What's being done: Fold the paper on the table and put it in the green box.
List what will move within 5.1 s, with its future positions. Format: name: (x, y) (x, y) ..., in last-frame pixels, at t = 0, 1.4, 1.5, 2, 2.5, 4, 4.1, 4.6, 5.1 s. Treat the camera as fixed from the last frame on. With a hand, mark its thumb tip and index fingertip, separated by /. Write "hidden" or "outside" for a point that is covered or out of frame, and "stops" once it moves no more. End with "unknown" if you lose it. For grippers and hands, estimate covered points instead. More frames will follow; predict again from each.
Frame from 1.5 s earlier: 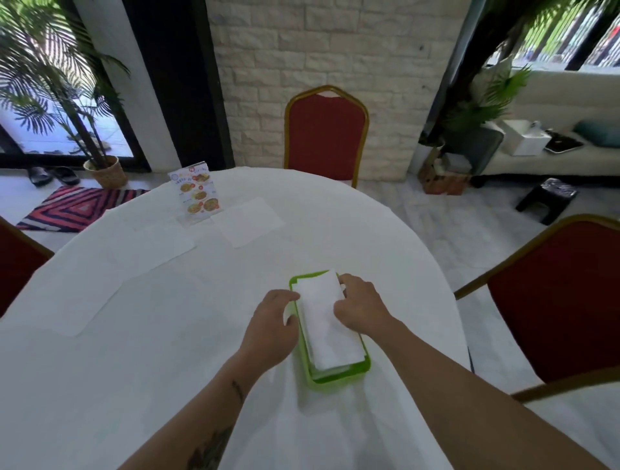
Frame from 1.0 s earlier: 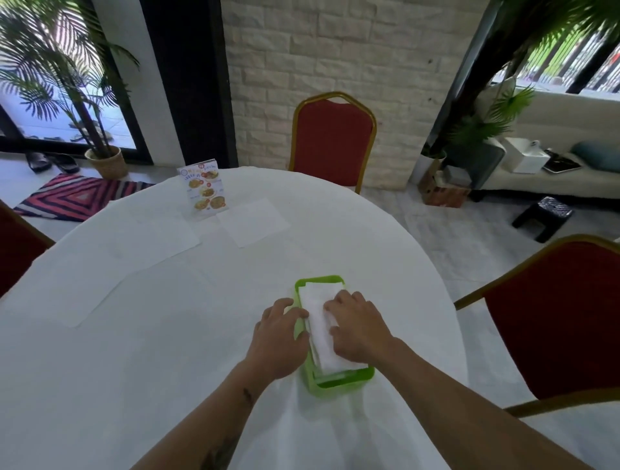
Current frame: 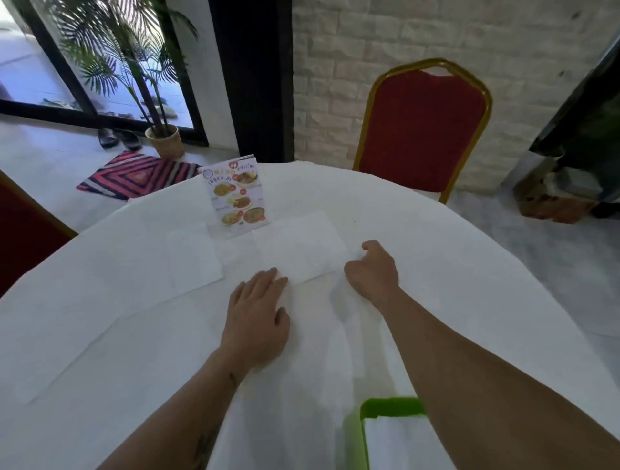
white paper napkin: (302, 248) (305, 274) (313, 277) (384, 383) outside outside stops
white paper napkin: (53, 344) (53, 344) (53, 344) (53, 344) (53, 344) (53, 344) (53, 344) (53, 344) (29, 345)
left hand: (281, 309)/(284, 276) (269, 304)/(271, 285) (266, 311)/(271, 287) (287, 402)/(316, 367) outside outside/(19, 381) (0, 418)/(24, 363) (24, 453)/(39, 393) (10, 406)/(26, 371)
right hand: (353, 267)/(363, 248) (324, 277)/(324, 276) (335, 282)/(333, 285) (432, 416)/(405, 416) outside outside/(105, 440) outside/(104, 437) outside/(154, 455) (58, 463)/(91, 411)

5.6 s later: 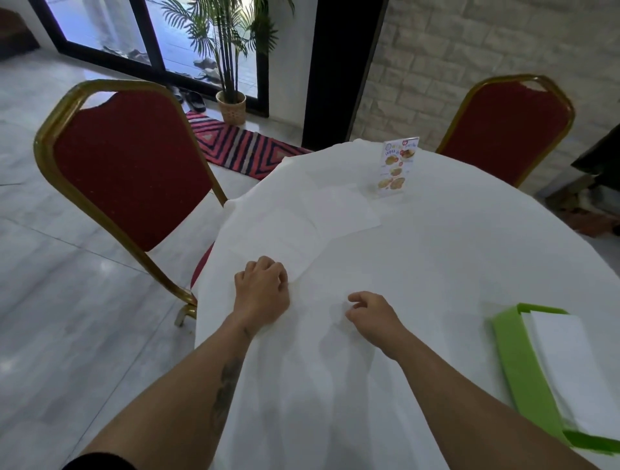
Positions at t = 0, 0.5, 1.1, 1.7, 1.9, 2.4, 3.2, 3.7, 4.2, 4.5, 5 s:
white paper napkin: (279, 246) (347, 298) (357, 317) (356, 310) (363, 311) (355, 323) (354, 329) (492, 309) (554, 363) (542, 357) (544, 359)
left hand: (282, 277)/(285, 280) (335, 332)/(337, 336) (337, 365)/(338, 330) (345, 370)/(351, 326) (346, 370)/(352, 329) (340, 369)/(338, 324) (327, 366)/(343, 329) (441, 338)/(464, 319) (557, 401)/(565, 368) (565, 405)/(568, 370) (531, 372)/(544, 350)
right hand: (351, 312)/(349, 297) (387, 325)/(409, 314) (415, 340)/(419, 318) (394, 314)/(392, 312) (402, 308)/(416, 299) (384, 330)/(374, 318) (381, 328)/(377, 337) (539, 327)/(537, 331) outside outside/(614, 381) (579, 363)/(559, 335)

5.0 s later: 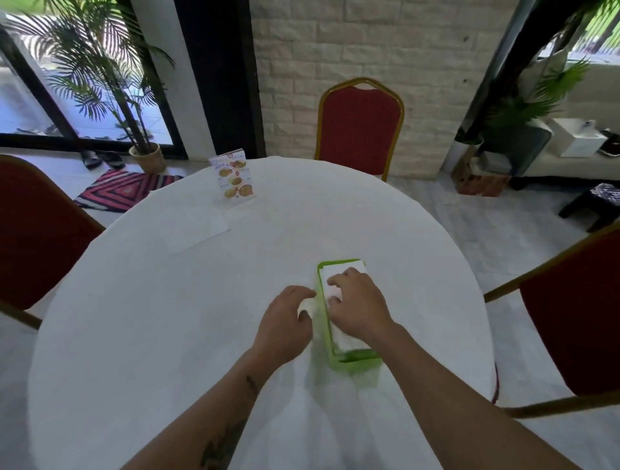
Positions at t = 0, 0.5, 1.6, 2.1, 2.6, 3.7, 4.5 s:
white paper napkin: (349, 303) (370, 314) (370, 314) (370, 314) (370, 314) (370, 314) hidden
white paper napkin: (192, 228) (192, 228) (227, 288) (209, 295) (209, 309) (337, 294) (346, 297)
left hand: (301, 313)/(314, 293) (184, 273)/(193, 258) (195, 337)/(210, 311) (164, 328)/(175, 306) (173, 344)/(194, 315) (261, 313)/(274, 291) (329, 331)/(342, 324)
right hand: (332, 295)/(329, 278) (223, 275)/(225, 265) (246, 289)/(261, 285) (186, 301)/(195, 290) (209, 310)/(223, 301) (352, 287)/(337, 281) (363, 318)/(360, 301)

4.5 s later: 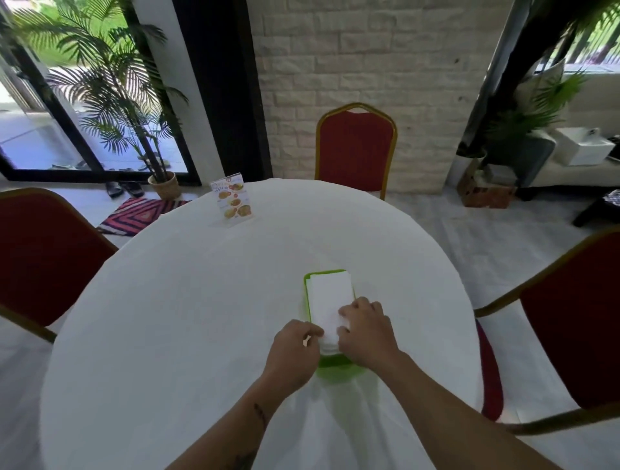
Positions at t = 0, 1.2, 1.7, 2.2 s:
green plastic box: (332, 323) (331, 324) (411, 327) (438, 337)
white paper napkin: (331, 306) (325, 312) (421, 318) (454, 328)
left hand: (310, 336)/(322, 330) (316, 329)/(317, 315) (407, 334)/(399, 315) (432, 350)/(429, 324)
right hand: (342, 324)/(342, 309) (344, 339)/(347, 317) (436, 347)/(430, 324) (465, 357)/(458, 335)

